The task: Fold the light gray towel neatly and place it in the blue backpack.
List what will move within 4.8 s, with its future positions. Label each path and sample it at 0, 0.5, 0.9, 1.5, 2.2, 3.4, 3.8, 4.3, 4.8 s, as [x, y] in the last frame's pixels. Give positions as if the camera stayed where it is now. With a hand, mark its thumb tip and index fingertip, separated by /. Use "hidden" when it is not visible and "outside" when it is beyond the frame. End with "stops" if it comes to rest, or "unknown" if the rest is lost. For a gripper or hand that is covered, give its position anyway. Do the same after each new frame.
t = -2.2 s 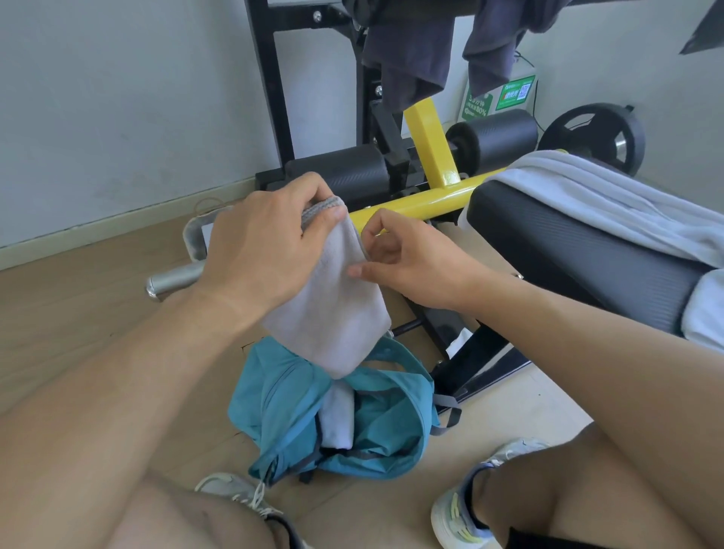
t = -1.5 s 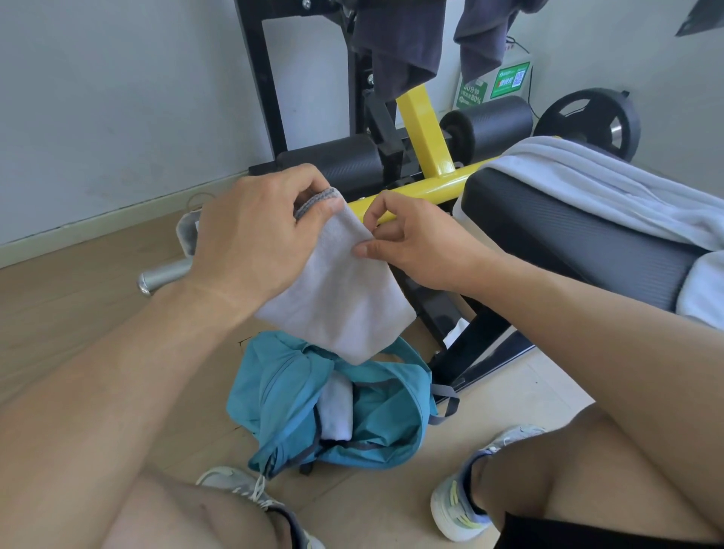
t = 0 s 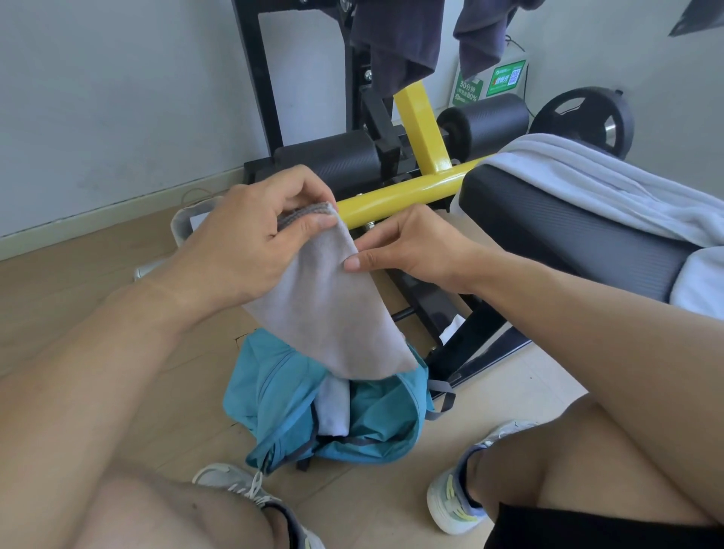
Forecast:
light gray towel: [328, 301] [319, 271] [335, 294] [307, 273] [305, 287] [347, 307] [355, 314] [352, 308] [330, 320]
left hand: [333, 210]/[333, 214] [304, 189]/[304, 193] [284, 189]/[284, 195] [211, 201]/[216, 205] [204, 230]/[208, 232] [329, 249]/[321, 252] [333, 260]/[329, 255] [341, 284]/[328, 239] [342, 259]/[340, 279]
right hand: [349, 264]/[347, 256] [359, 276]/[368, 262] [391, 318]/[379, 308] [408, 281]/[401, 284] [398, 273]/[393, 264] [348, 256]/[362, 268] [330, 255]/[343, 266] [354, 287]/[335, 256] [365, 328]/[355, 301]

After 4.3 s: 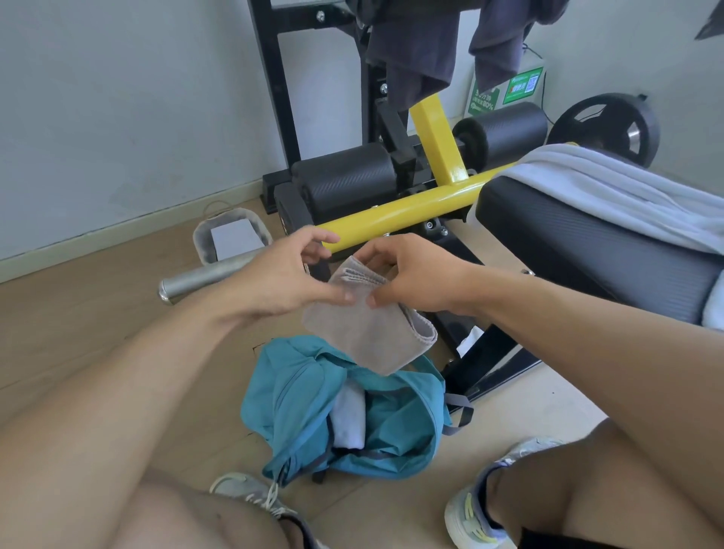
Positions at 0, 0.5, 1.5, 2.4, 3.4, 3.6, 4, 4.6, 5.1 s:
light gray towel: [368, 323] [346, 334] [348, 262] [342, 250] [364, 265] [367, 253] [347, 274] [363, 293] [359, 303]
left hand: [357, 299]/[345, 253] [358, 275]/[356, 293] [329, 266]/[338, 250] [304, 261]/[321, 258] [332, 271]/[344, 253] [324, 274]/[339, 248] [318, 294]/[347, 261] [352, 318]/[351, 261] [349, 269]/[338, 267]
right hand: [370, 301]/[351, 270] [381, 343]/[371, 315] [382, 244]/[373, 262] [378, 219]/[372, 218] [380, 261]/[368, 255] [387, 253]/[371, 231] [366, 340]/[340, 217] [355, 300]/[336, 268] [366, 330]/[351, 309]

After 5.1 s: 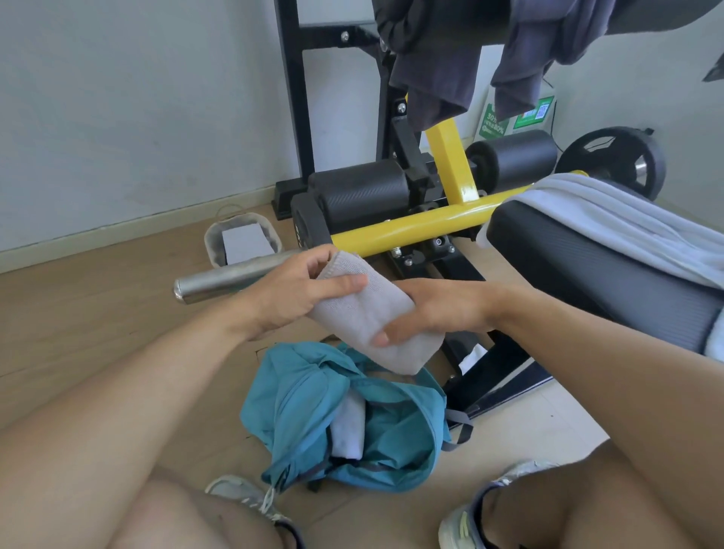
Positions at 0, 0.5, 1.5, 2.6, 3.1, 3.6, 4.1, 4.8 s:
light gray towel: [373, 315] [378, 284] [383, 332] [379, 429] [353, 415] [345, 416] [349, 395] [351, 412]
blue backpack: [343, 417] [343, 417] [343, 417] [332, 417] [348, 410] [353, 403] [360, 390] [358, 405]
left hand: [368, 282]/[355, 279] [356, 241]/[355, 254] [365, 279]/[362, 293] [323, 481]/[292, 447] [301, 376]/[308, 384] [306, 410]/[306, 366] [326, 353]/[327, 368] [311, 347]/[328, 359]
right hand: [379, 341]/[364, 320] [400, 277]/[383, 279] [384, 314]/[362, 292] [383, 414]/[388, 407] [365, 407]/[366, 391] [351, 413]/[363, 390] [340, 406]/[353, 389] [447, 416]/[443, 419]

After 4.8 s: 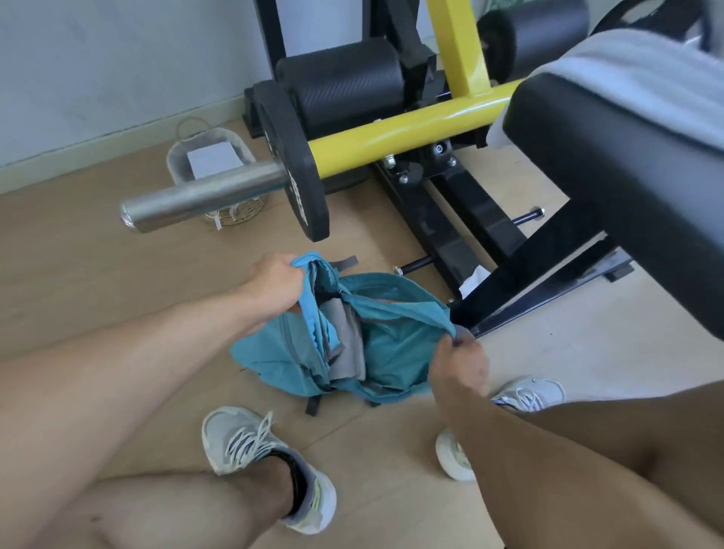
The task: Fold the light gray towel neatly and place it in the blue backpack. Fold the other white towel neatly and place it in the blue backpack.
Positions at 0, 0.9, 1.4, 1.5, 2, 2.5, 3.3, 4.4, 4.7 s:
blue backpack: [351, 334] [361, 364] [504, 431] stops
white towel: [650, 79] [650, 79] outside outside [590, 215] [373, 257] [394, 223] [448, 207] [395, 247]
left hand: [295, 273]/[316, 285] [408, 272]/[389, 240] [564, 178]/[577, 122] [574, 174]/[588, 130] [541, 176]/[528, 145] [455, 126]/[388, 145] [363, 59]/[367, 133] [444, 150]/[425, 164] [401, 133]/[404, 134]
right hand: [450, 338]/[445, 341] [445, 235]/[443, 217] outside outside [557, 99]/[562, 130] [517, 74]/[492, 87] [480, 161]/[443, 150] [541, 107]/[570, 85] [478, 155]/[464, 147]

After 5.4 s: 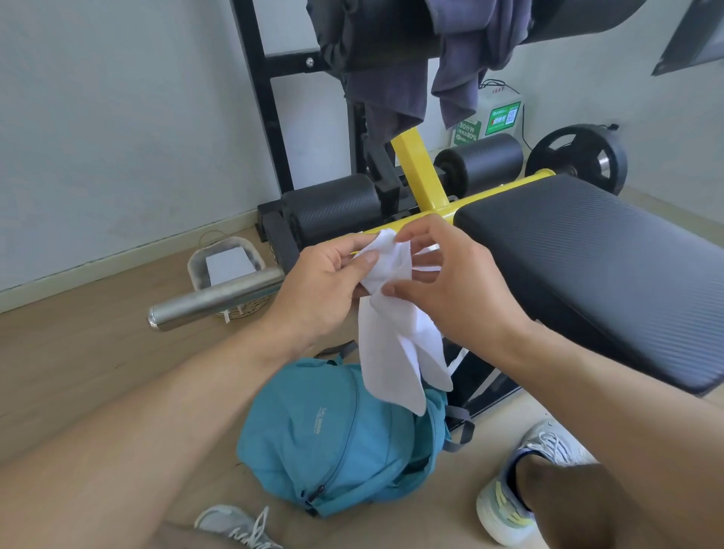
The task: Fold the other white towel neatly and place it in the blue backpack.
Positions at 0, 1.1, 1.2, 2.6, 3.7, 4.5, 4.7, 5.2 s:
white towel: [396, 331] [411, 342] [409, 346] [386, 363] [375, 324] [380, 336] [377, 338] [387, 332]
left hand: [368, 254]/[390, 243] [372, 256]/[394, 232] [385, 263]/[394, 229] [382, 276]/[391, 273] [289, 232]/[288, 219] [296, 242]/[298, 251] [327, 247]/[326, 255] [387, 257]/[383, 268]
right hand: [384, 287]/[397, 245] [397, 250]/[403, 254] [398, 251]/[403, 256] [395, 294]/[390, 298] [436, 322]/[457, 304] [459, 264]/[457, 256] [438, 278]/[412, 273] [383, 278]/[395, 282]

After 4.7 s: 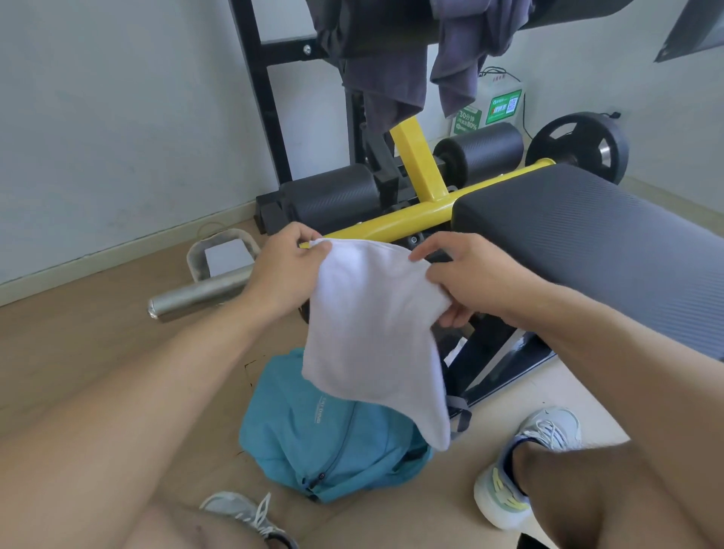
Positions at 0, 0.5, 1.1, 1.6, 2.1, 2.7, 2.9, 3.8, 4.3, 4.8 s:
white towel: [376, 328] [386, 322] [388, 327] [389, 326] [383, 318] [337, 332] [352, 311] [355, 314] [358, 307] [381, 325]
left hand: [325, 238]/[324, 246] [385, 247]/[381, 258] [404, 268]/[387, 261] [370, 258]/[359, 256] [365, 254]/[351, 255] [358, 285]/[357, 259] [352, 271]/[358, 246] [318, 232]/[315, 212] [289, 271]/[283, 267] [377, 287]/[368, 262]
right hand: [436, 269]/[410, 263] [381, 268]/[393, 272] [388, 264]/[407, 264] [406, 264]/[422, 251] [399, 287]/[415, 280] [400, 366]/[390, 345] [401, 332]/[397, 279] [403, 342]/[397, 334] [421, 287]/[423, 291] [381, 287]/[386, 284]

